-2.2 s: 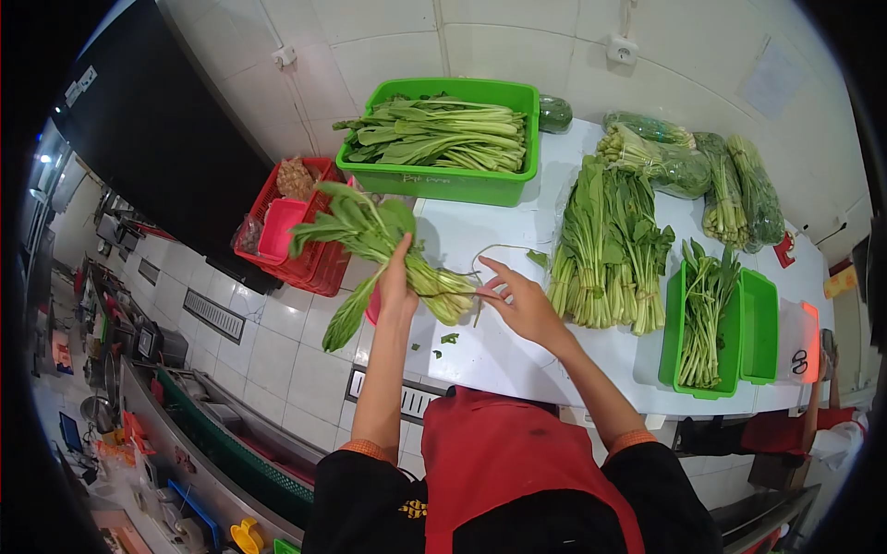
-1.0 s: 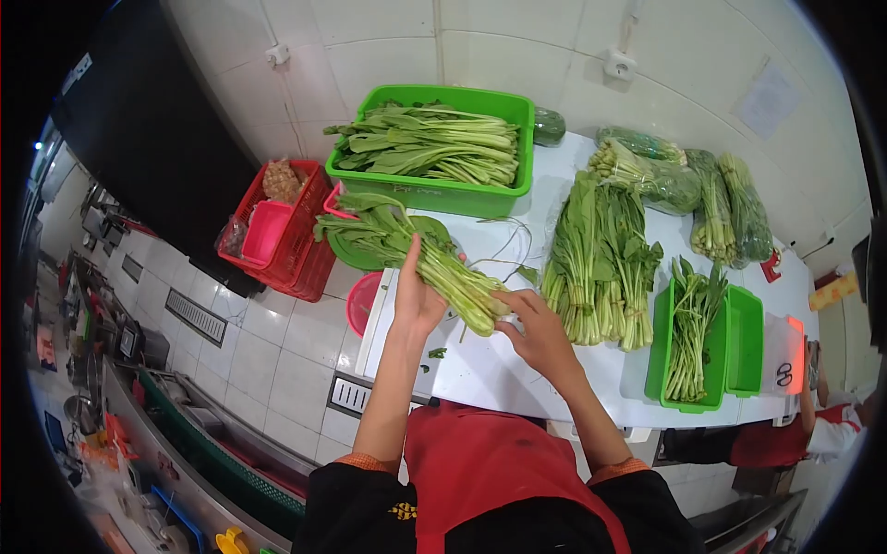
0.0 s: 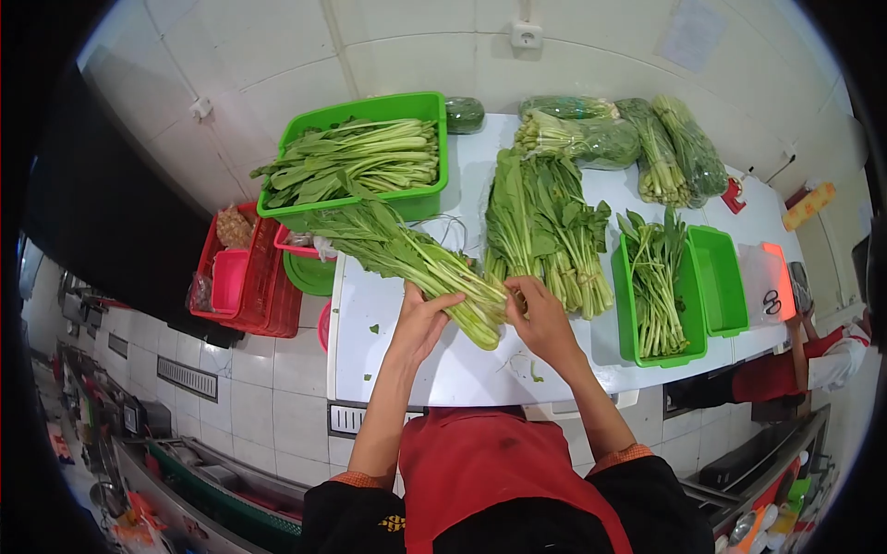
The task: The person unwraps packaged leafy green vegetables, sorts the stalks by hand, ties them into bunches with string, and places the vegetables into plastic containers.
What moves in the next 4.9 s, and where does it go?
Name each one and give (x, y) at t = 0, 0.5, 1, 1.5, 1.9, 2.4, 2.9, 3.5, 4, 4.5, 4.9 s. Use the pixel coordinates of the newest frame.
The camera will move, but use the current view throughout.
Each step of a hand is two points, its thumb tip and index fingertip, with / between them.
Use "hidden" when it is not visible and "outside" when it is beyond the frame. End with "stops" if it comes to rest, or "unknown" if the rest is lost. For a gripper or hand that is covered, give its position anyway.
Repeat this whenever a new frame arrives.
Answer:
bunch of leafy greens: (423, 266) (503, 256) (575, 237) (615, 234) (588, 236) (584, 225) (625, 222) (595, 233) (612, 230) (598, 234) (593, 243)
thin green stalk: hidden (584, 259) (673, 284) (691, 282) hidden hidden hidden hidden hidden hidden hidden
long leafy stalk: hidden hidden hidden (658, 234) (704, 225) (716, 245) stops
small leafy stalk: hidden hidden hidden hidden hidden hidden (649, 246) (690, 295) hidden hidden hidden
slender stalk with narrow leaf: hidden hidden hidden hidden hidden hidden hidden hidden (644, 241) (698, 243) (734, 240)
left hand: (461, 290)/(438, 254) (520, 242)/(509, 233) (599, 226)/(569, 210) (647, 243)/(621, 223) (624, 259)/(599, 236) (597, 216)/(584, 201) (648, 253)/(635, 230) (612, 224)/(597, 206) (636, 255)/(616, 224) (632, 257)/(602, 229) (630, 258)/(601, 233)
right hand: (510, 298)/(509, 283) (607, 271)/(604, 265) (682, 303)/(686, 292) (659, 293)/(664, 286) (712, 277)/(709, 275) (716, 317)/(722, 313) (656, 286)/(656, 280) (697, 282)/(712, 265) (661, 287)/(654, 271) (680, 279)/(674, 280) (699, 283)/(695, 280)

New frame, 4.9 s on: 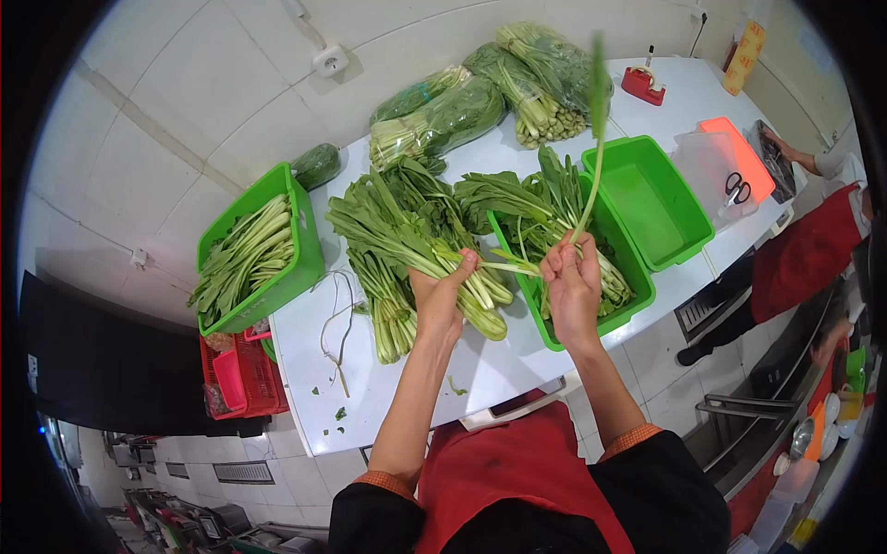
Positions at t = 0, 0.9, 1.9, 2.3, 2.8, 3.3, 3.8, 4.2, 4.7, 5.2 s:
bunch of leafy greens: (423, 253) (416, 256) (379, 275) (375, 280) (377, 286) (399, 277) (399, 279) (374, 282) (398, 268) (433, 253)
slender stalk with narrow leaf: (596, 159) (559, 230) hidden hidden hidden hidden hidden hidden hidden hidden
broad-leaved stalk: hidden (419, 254) (543, 152) (567, 213) (538, 226) (533, 254) hidden hidden hidden hidden
short leafy stalk: hidden hidden hidden hidden hidden (435, 290) (497, 276) (547, 298) stops
left hand: (471, 250)/(436, 235) (439, 252)/(443, 237) (407, 271)/(381, 253) (403, 276)/(380, 258) (394, 294)/(401, 291) (427, 311)/(424, 287) (418, 291)/(415, 281) (388, 303)/(397, 292) (437, 301)/(428, 279) (456, 295)/(450, 266)
right hand: (572, 238)/(565, 237) (481, 307)/(479, 289) (601, 220)/(592, 245) (653, 212)/(647, 234) (551, 235)/(563, 231) (424, 285)/(426, 263) (519, 229)/(510, 224) (579, 216)/(593, 193) (425, 301)/(423, 265) (457, 271)/(455, 265)

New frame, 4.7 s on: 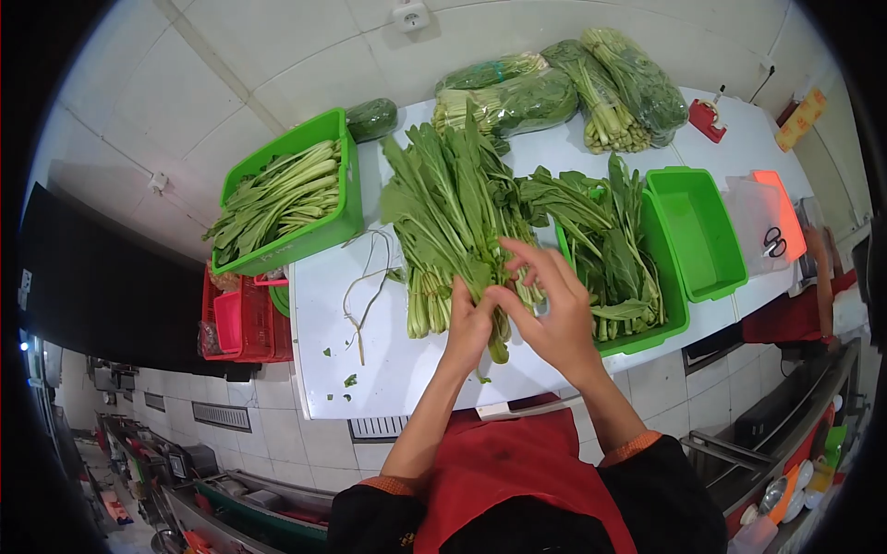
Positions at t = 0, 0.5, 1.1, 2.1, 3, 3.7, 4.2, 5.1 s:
bunch of leafy greens: (460, 242) (502, 235) (491, 254) (435, 270) (440, 275) (431, 272) (442, 272) (420, 280)
left hand: (495, 286)/(489, 261) (517, 283)/(516, 253) (511, 283)/(508, 271) (436, 259)/(447, 255) (467, 280)/(445, 227) (459, 309)/(432, 222) (498, 307)/(491, 261) (468, 312)/(440, 237)
right hand: (500, 285)/(508, 247) (532, 261)/(530, 254) (626, 266)/(634, 246) (569, 287)/(564, 284) (506, 342)/(492, 320) (495, 335)/(507, 314) (514, 302)/(520, 301) (492, 312)/(494, 302)

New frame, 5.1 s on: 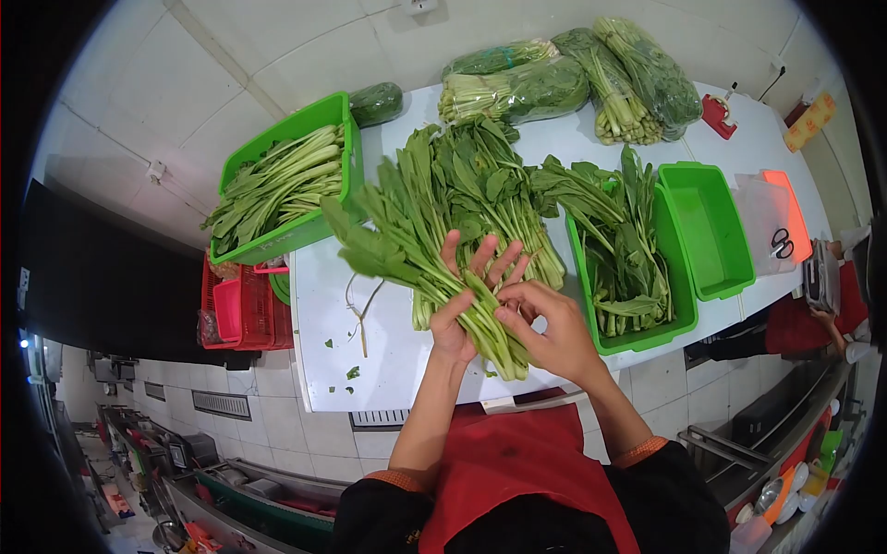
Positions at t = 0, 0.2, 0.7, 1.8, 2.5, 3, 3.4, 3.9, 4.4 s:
bunch of leafy greens: (430, 274) (429, 280) (379, 291) (373, 280) (258, 218) (278, 201) (278, 201) (278, 201) hidden
bunch of leafy greens: hidden hidden (422, 217) (422, 217) (422, 217) (422, 217) (422, 217) (431, 225) (347, 252)
small green leaf: (481, 288) (536, 264) (660, 214) hidden hidden hidden hidden hidden hidden
left hand: (480, 308)/(451, 229) (452, 281)/(443, 276) (381, 295)/(373, 270) (306, 282)/(335, 250) (181, 224)/(177, 234) (266, 226)/(263, 209) (311, 192)/(321, 165) (316, 209)/(313, 193) (336, 285)/(383, 212)
right hand: (505, 308)/(506, 297) (534, 283)/(529, 270) (664, 231)/(672, 211) (416, 350)/(421, 297) (324, 194)/(292, 180) (451, 246)/(446, 210) (489, 282)/(496, 253) (438, 276)/(460, 245) (394, 346)/(409, 293)

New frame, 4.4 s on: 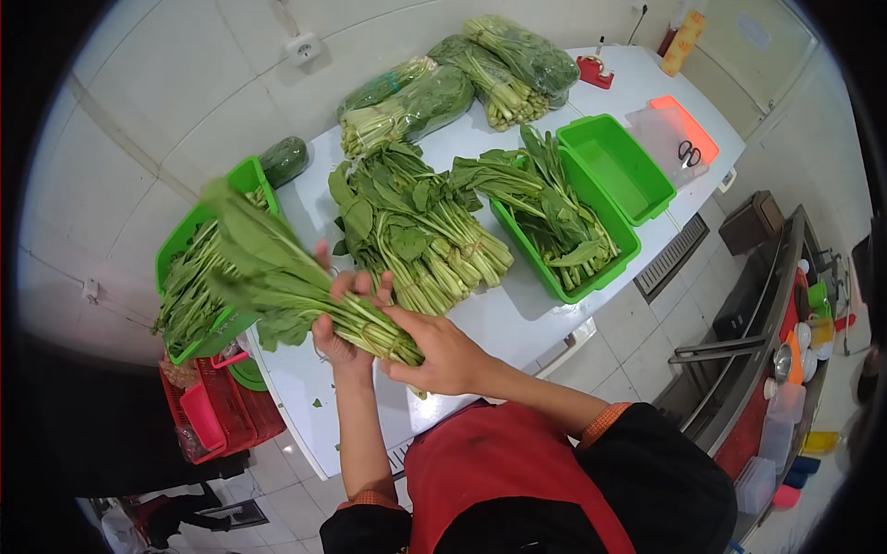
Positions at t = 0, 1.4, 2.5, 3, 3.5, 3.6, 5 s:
bunch of leafy greens: (312, 291) (238, 461) (250, 425) (250, 406) (224, 451) (228, 447) (307, 309)
thin brown tie string: hidden (310, 462) (321, 437) (307, 470) (298, 264) stops
left hand: (317, 318)/(336, 240) (245, 447)/(245, 446) (257, 424)/(257, 411) (270, 408)/(263, 398) (219, 461)/(203, 439) (221, 457)/(204, 432) (303, 291)/(303, 278)
right hand: (388, 362)/(383, 308) (314, 458)/(323, 460) (306, 418)/(320, 428) (307, 502)/(309, 509) (294, 293)/(293, 278) (298, 360)/(272, 335) (440, 414)/(449, 404)

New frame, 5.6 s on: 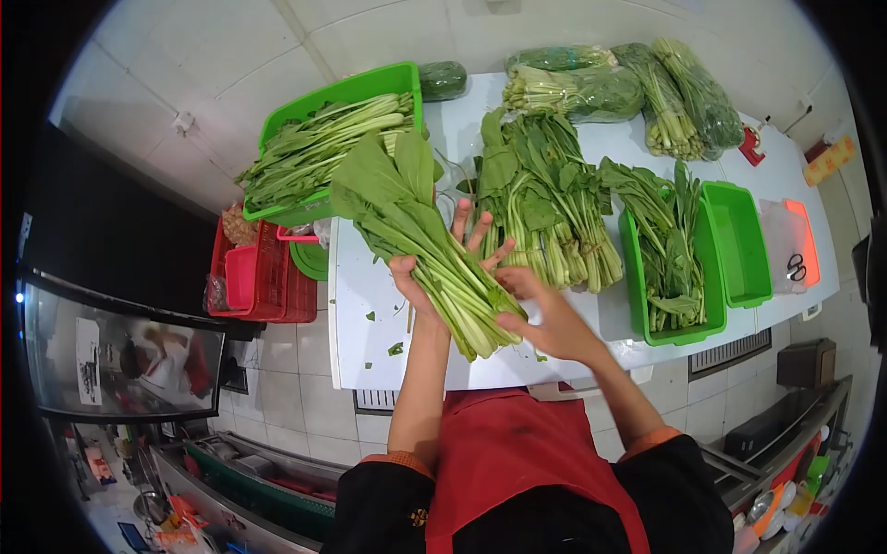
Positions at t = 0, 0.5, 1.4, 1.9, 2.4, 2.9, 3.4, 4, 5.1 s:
bunch of leafy greens: (430, 249) (380, 286) (366, 285) (361, 287) (364, 280) (365, 290) (375, 318) (237, 145) (329, 146)
left hand: (409, 255)/(431, 188) (378, 284)/(402, 263) (374, 316)/(377, 262) (368, 318)/(352, 261) (338, 291)/(375, 271) (334, 286)/(375, 262) (348, 287)/(342, 279) (158, 176)/(173, 152) (474, 247)/(465, 252)
right hand: (494, 319)/(500, 276) (429, 339)/(442, 304) (418, 301)/(422, 290) (404, 331)/(408, 294) (411, 326)/(410, 288) (410, 357)/(407, 313) (434, 353)/(419, 353) (347, 139)/(323, 99) (511, 279)/(518, 275)

